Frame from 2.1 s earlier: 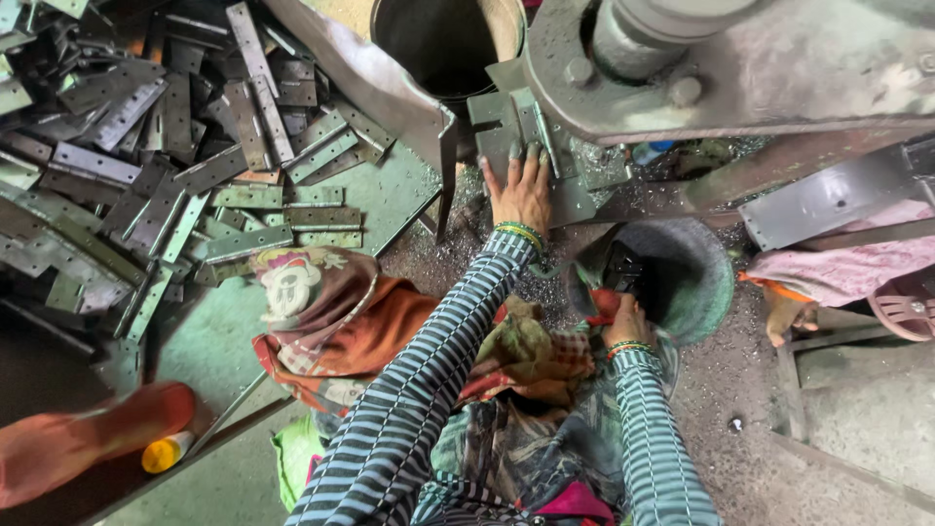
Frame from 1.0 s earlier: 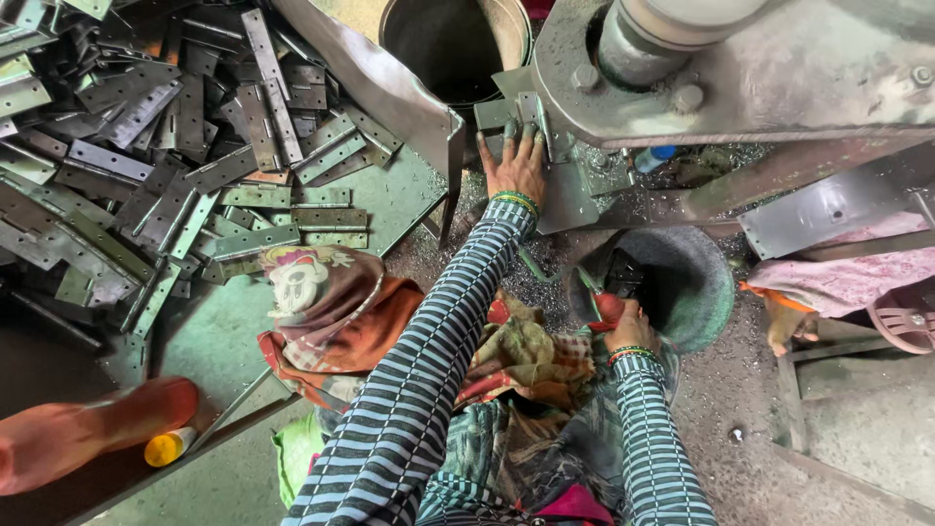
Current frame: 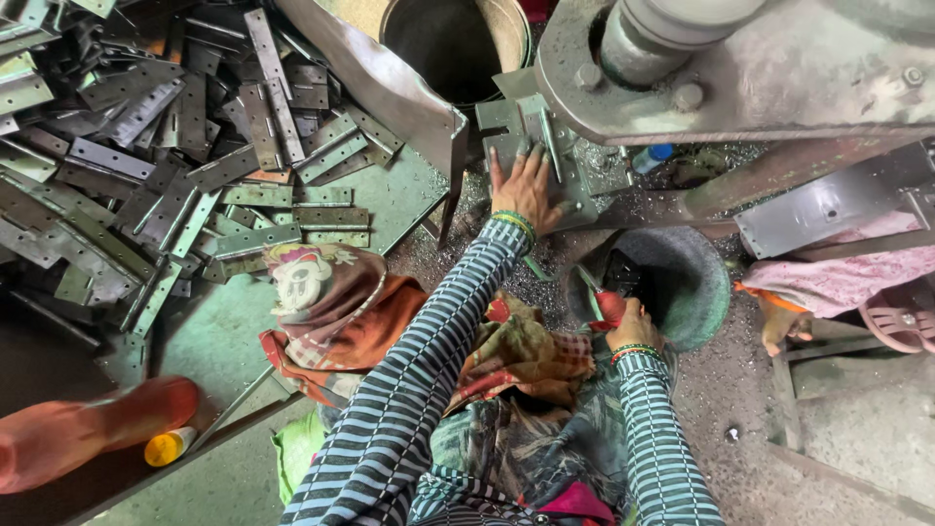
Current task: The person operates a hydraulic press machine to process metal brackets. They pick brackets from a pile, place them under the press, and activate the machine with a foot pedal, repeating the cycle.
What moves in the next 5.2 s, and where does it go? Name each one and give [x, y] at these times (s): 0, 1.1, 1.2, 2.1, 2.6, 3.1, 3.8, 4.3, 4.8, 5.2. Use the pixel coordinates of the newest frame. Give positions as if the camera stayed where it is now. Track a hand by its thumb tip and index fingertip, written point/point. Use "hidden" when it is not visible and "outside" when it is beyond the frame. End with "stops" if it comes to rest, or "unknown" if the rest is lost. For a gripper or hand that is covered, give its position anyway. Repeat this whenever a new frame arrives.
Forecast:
steel hinge bracket: [546, 146] [566, 196] [567, 197] [585, 219] [576, 213] [581, 213] [579, 202] [576, 202] [580, 198] [579, 195]
left hand: [571, 206]/[543, 152] [542, 227]/[556, 209] [545, 230]/[562, 214] [588, 249]/[577, 205] [560, 230]/[569, 193] [556, 263]/[564, 201] [560, 214]/[560, 174] [528, 267]/[563, 213] [559, 250]/[570, 208] [555, 236]/[571, 194]

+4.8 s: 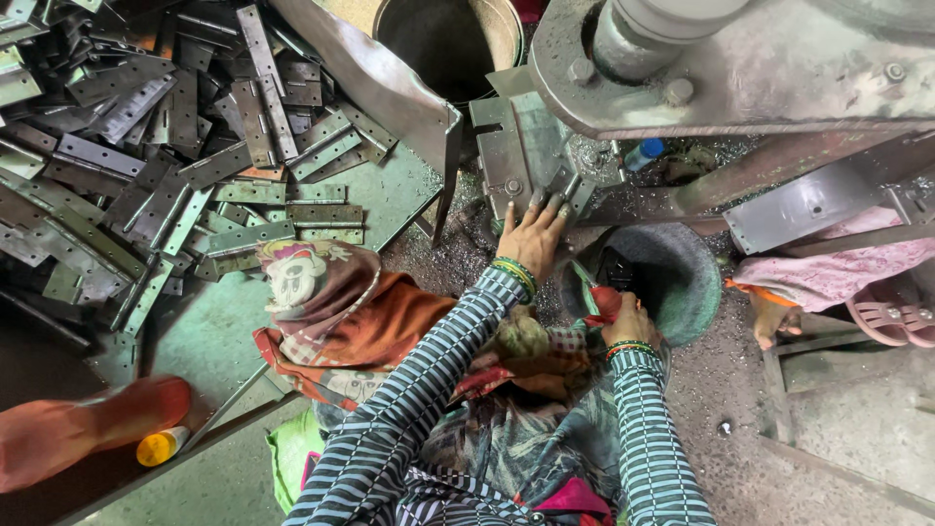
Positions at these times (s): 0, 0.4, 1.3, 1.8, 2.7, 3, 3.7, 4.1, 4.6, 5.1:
steel hinge bracket: [573, 194] [572, 192] [555, 185] [558, 185] [553, 181] [552, 177] [547, 163] [544, 162] [545, 154] [547, 154]
left hand: [553, 247]/[563, 205] [549, 233]/[564, 191] [544, 211]/[541, 179] [545, 215]/[542, 179] [536, 223]/[539, 184] [539, 216]/[539, 178] [538, 215]/[537, 173] [536, 216]/[536, 172] [535, 203]/[537, 163] [539, 204]/[537, 161]

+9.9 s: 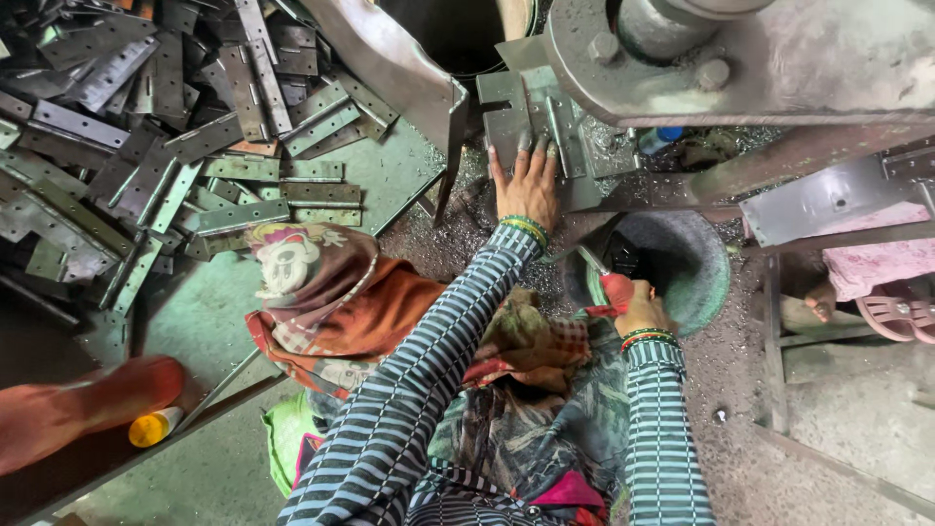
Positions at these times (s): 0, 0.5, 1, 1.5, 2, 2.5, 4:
steel hinge bracket: [558, 136] [555, 126] [552, 124] [554, 125] [554, 124] [547, 116] [526, 32]
left hand: [542, 192]/[549, 151] [545, 186]/[546, 139] [545, 177]/[547, 133] [539, 180]/[548, 141] [542, 178]/[547, 139] [540, 170]/[546, 128] [541, 153]/[545, 111]

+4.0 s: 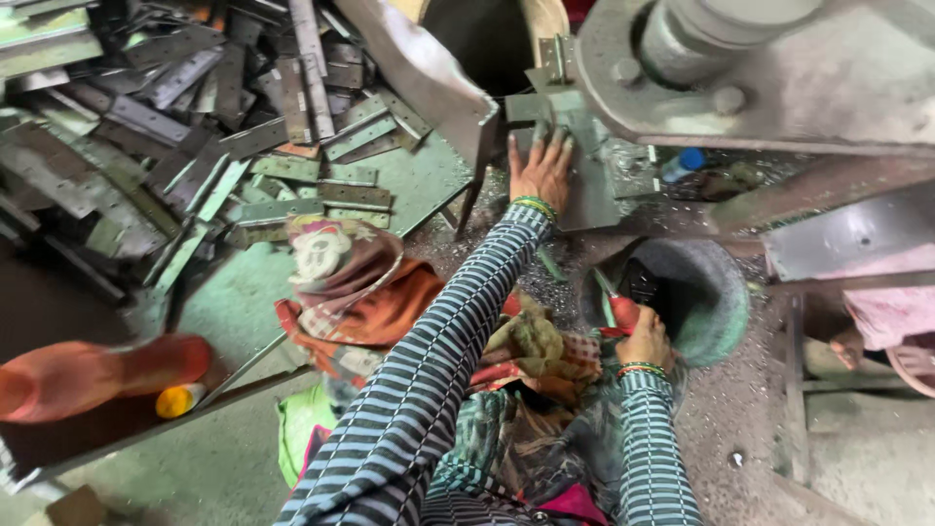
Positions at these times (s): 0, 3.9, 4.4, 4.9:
left hand: [564, 175]/[570, 136] [372, 131]/[367, 114] [376, 133]/[362, 112] [367, 123]/[359, 108]

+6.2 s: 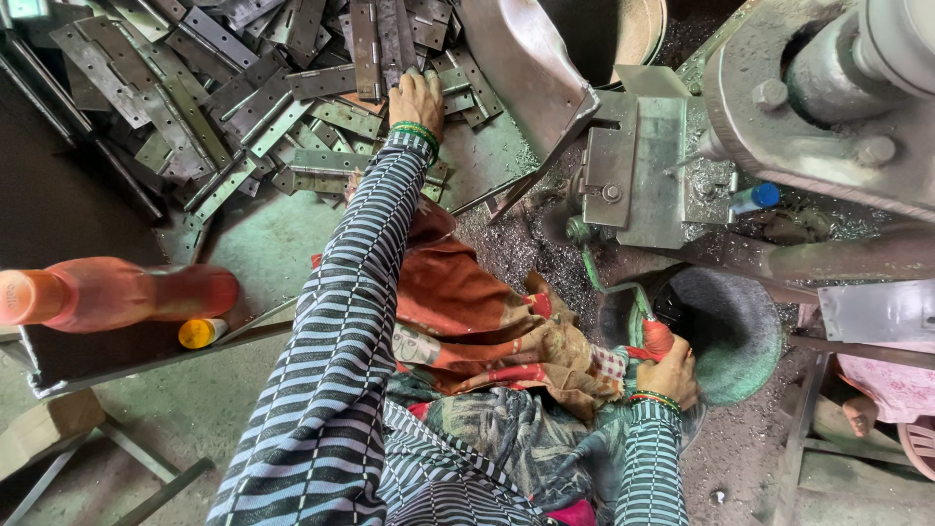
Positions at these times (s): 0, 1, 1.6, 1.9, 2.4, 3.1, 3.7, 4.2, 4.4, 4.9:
steel hinge bracket: [451, 92] [451, 92] [451, 92] [451, 92] [451, 92] [452, 89] [439, 72] [387, 67] [384, 83] [645, 196]
left hand: [433, 107]/[430, 64] [431, 104]/[430, 64] [431, 108]/[429, 62] [430, 114]/[429, 63] [431, 112]/[428, 64] [438, 115]/[428, 90] [429, 82]/[427, 70] [381, 67]/[364, 44] [386, 77]/[376, 50] [630, 239]/[658, 216]

